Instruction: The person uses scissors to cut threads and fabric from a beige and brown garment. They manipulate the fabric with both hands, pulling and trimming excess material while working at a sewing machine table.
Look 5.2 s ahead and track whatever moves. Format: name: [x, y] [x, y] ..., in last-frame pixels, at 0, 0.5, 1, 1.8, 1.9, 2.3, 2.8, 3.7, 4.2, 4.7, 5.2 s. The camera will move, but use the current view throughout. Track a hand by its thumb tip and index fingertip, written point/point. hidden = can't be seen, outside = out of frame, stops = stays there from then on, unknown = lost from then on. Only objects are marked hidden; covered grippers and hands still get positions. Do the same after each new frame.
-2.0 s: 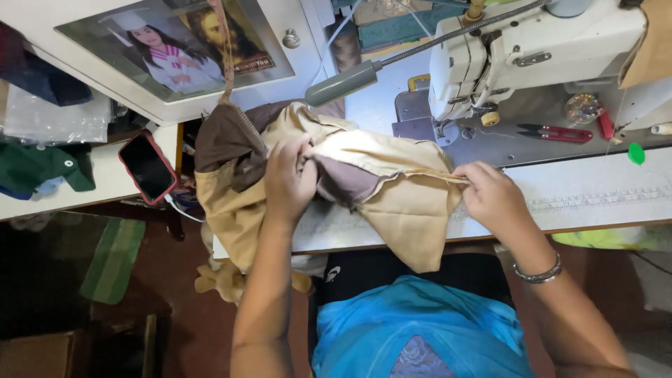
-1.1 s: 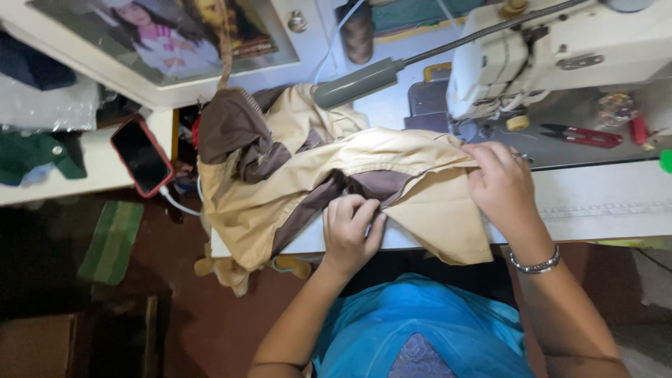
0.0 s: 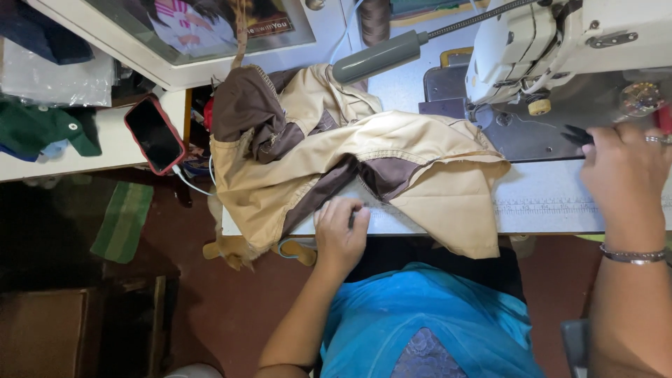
beige and brown garment: [341, 163] [336, 163] [330, 151] [325, 149] [326, 148] [326, 148] [328, 147] [330, 148] [336, 155] stops
small red thread snips: [584, 138] [465, 200] [452, 138] [425, 172] [432, 168] [445, 180] [433, 195] [410, 162] [549, 147] [589, 142] [589, 142]
left hand: [364, 211]/[363, 212] [375, 200]/[376, 209] [361, 160]/[365, 165] [376, 154]/[376, 148] [373, 151]/[371, 142] [376, 147]/[375, 138] [385, 150]/[382, 135] [398, 175]/[382, 136] [365, 204]/[373, 170] [442, 201]/[430, 165] [431, 191]/[428, 171]
right hand: [594, 149]/[594, 133] [434, 222]/[440, 166] [444, 136]/[444, 136] [403, 157]/[404, 161] [407, 154]/[410, 155] [413, 163]/[415, 162] [416, 211]/[416, 184] [419, 167]/[417, 163] [538, 154]/[554, 135] [471, 209]/[463, 192] [618, 196]/[607, 196]

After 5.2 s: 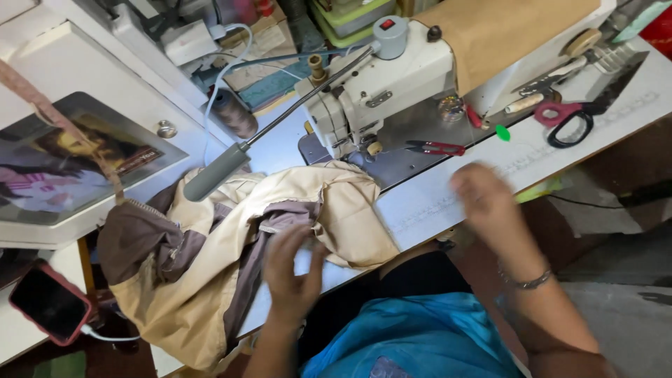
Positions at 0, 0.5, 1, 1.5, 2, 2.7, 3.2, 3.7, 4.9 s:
beige and brown garment: [236, 247] [243, 240] [228, 265] [210, 263] [198, 258] [200, 243] [192, 245] [193, 247] [202, 248]
left hand: [320, 244]/[308, 230] [274, 235]/[259, 205] [229, 243]/[228, 255] [193, 272]/[188, 266] [242, 205]/[240, 199] [233, 194]/[236, 194] [236, 205]/[228, 204] [231, 201]/[230, 208] [249, 206]/[251, 210]
right hand: [460, 185]/[454, 188] [531, 143]/[519, 131] [318, 279]/[312, 238] [278, 165]/[259, 158] [255, 133]/[242, 119] [254, 188]/[259, 182] [259, 196]/[268, 193] [257, 202]/[260, 202] [293, 214]/[287, 211]

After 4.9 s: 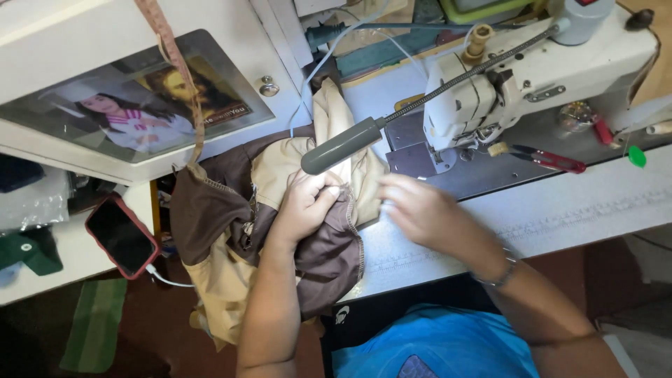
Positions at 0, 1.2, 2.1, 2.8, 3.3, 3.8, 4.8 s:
beige and brown garment: [284, 220] [275, 224] [267, 223] [267, 221] [267, 221] [270, 222] [276, 225]
small red thread snips: [548, 159] [364, 189] [358, 214] [359, 214] [360, 215] [371, 219] [366, 192]
left hand: [340, 187]/[341, 191] [332, 181]/[332, 181] [328, 182]/[326, 185] [332, 184]/[334, 187] [337, 189]/[338, 189] [339, 201]/[347, 197] [334, 184]/[335, 189]
right hand: [389, 205]/[381, 200] [346, 196]/[355, 182] [356, 196]/[337, 202] [360, 195]/[342, 207] [359, 197]/[346, 207] [360, 197]/[355, 212] [353, 190]/[358, 196]

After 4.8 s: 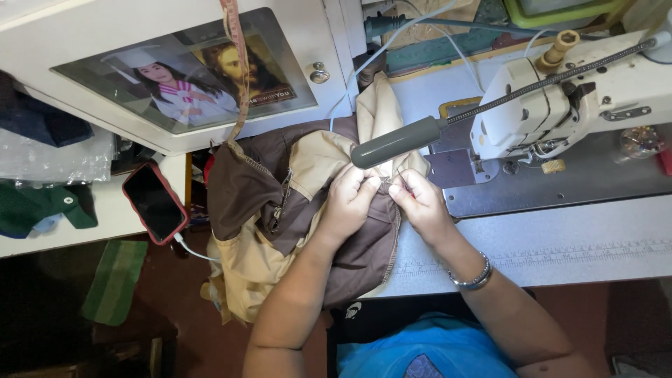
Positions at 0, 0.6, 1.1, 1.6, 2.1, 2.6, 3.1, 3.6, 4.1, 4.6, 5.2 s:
beige and brown garment: [310, 210] [314, 213] [322, 233] [336, 241] [335, 241] [341, 249] [338, 251] [327, 219] [331, 223] [325, 229] [336, 222]
small red thread snips: [407, 189] [551, 193] [598, 207] stops
left hand: [374, 176]/[375, 181] [361, 173]/[368, 174] [354, 206]/[356, 205] [375, 273]/[384, 271] [405, 279]/[391, 259] [415, 288]/[410, 283] [337, 251]/[339, 252] [310, 175]/[302, 171] [332, 175]/[335, 155] [355, 217]/[328, 193] [323, 184]/[329, 177]
right hand: [392, 185]/[396, 192] [547, 204]/[557, 185] [457, 215]/[454, 190] [474, 280]/[473, 278] [446, 272]/[431, 243] [431, 305]/[412, 310] [417, 238]/[417, 248] [398, 202]/[381, 181] [398, 248]/[390, 201] [437, 226]/[434, 201] [474, 196]/[469, 186]

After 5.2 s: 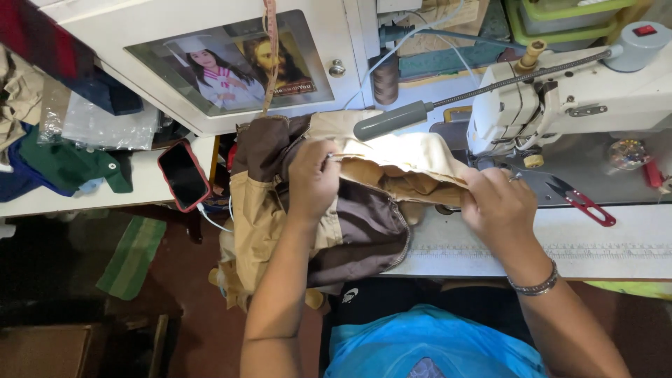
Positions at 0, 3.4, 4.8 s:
beige and brown garment: [341, 194] [323, 195] [326, 198]
left hand: [334, 159]/[340, 151] [347, 181]/[357, 139] [383, 207]/[386, 176]
right hand: [470, 184]/[464, 174] outside/[609, 337] [470, 345]/[455, 336]

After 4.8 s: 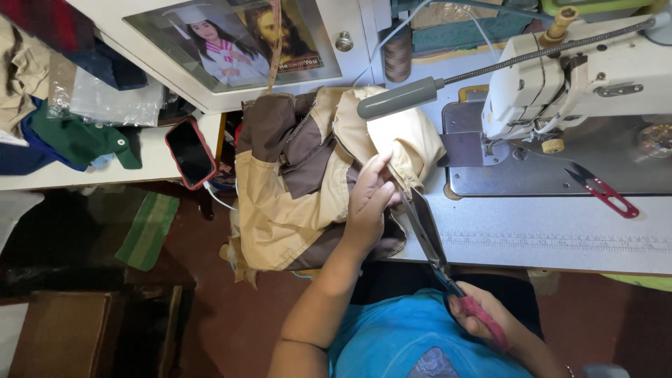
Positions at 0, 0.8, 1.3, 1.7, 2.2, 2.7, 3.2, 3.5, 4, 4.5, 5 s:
large pink-handled scissors: [447, 279] [437, 262] [435, 261] [435, 261] [438, 262] [442, 267] [441, 267] [438, 265] stops
left hand: [388, 183]/[393, 153] [359, 197]/[368, 159] [352, 199]/[360, 160] [349, 201]/[358, 162] [353, 191]/[347, 172] [370, 198]/[371, 204] [374, 196]/[372, 206] [374, 194]/[371, 200] [369, 194]/[362, 198] stops
right hand: [469, 322]/[456, 314] [448, 299]/[456, 293] [442, 295]/[457, 290] [439, 295]/[459, 290] [438, 298]/[460, 292] [440, 308]/[463, 302] [447, 310]/[461, 299] [452, 302]/[457, 296] [447, 300]/[464, 292] [446, 299]/[467, 293] [446, 298]/[457, 294]

